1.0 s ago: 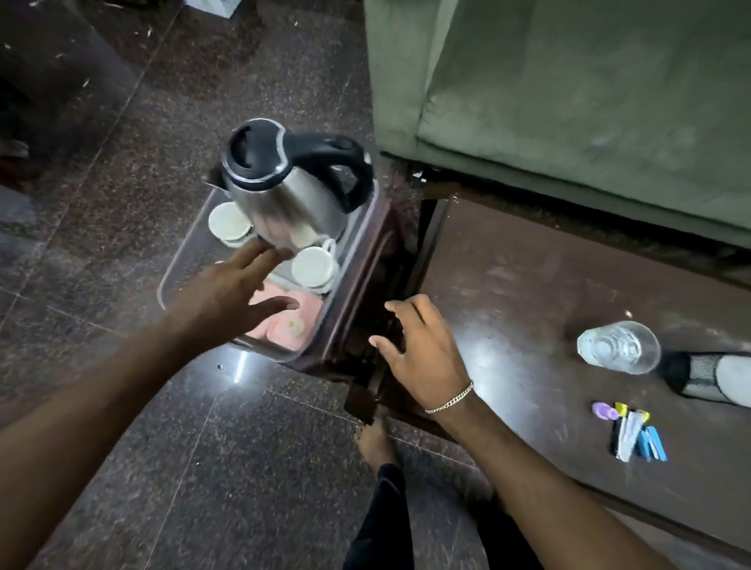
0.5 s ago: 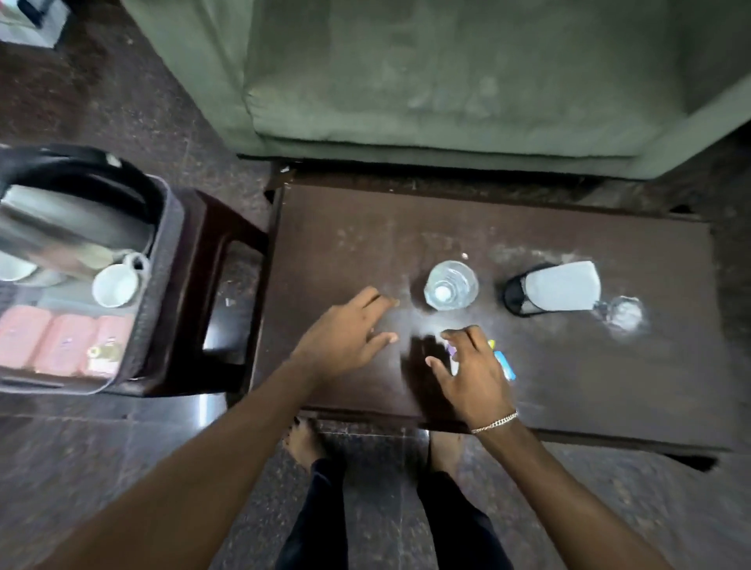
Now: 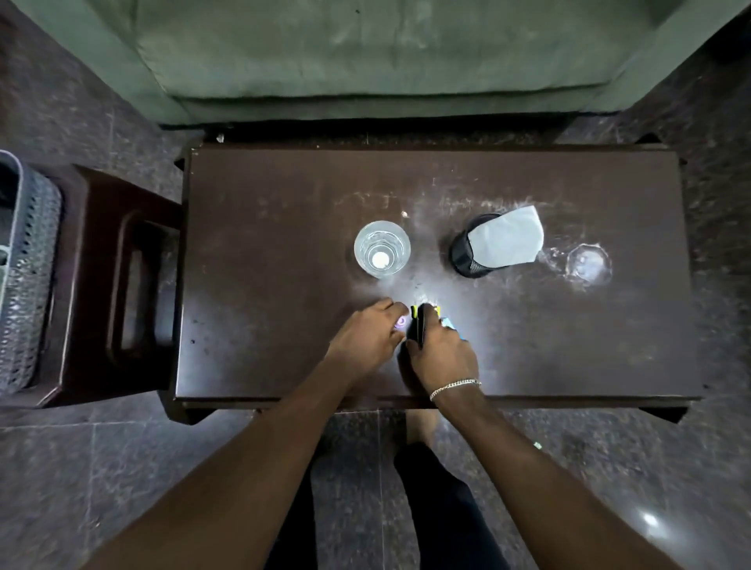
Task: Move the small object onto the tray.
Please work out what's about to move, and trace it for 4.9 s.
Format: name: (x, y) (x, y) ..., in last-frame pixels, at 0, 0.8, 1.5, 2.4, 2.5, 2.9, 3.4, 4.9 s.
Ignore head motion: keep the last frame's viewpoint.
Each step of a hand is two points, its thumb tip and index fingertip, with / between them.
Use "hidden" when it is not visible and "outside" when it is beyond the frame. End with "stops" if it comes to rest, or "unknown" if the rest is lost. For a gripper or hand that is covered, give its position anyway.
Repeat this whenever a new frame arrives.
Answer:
small purple bottle: (401, 322) (222, 309) outside outside stops
bunch of pens with yellow caps: (421, 321) (252, 314) outside outside outside stops
small blue stapler: (447, 324) (447, 324) (447, 324) (447, 324) (447, 324) (447, 324) hidden (213, 289)
left hand: (400, 335)/(404, 316) (216, 320)/(217, 307) outside outside outside (14, 324)/outside (322, 320)/(319, 276) (184, 295)/(191, 270)
right hand: (410, 340)/(422, 312) (257, 332)/(271, 290) outside outside outside (53, 331)/(75, 267) (375, 333)/(400, 299) (223, 311)/(219, 274)

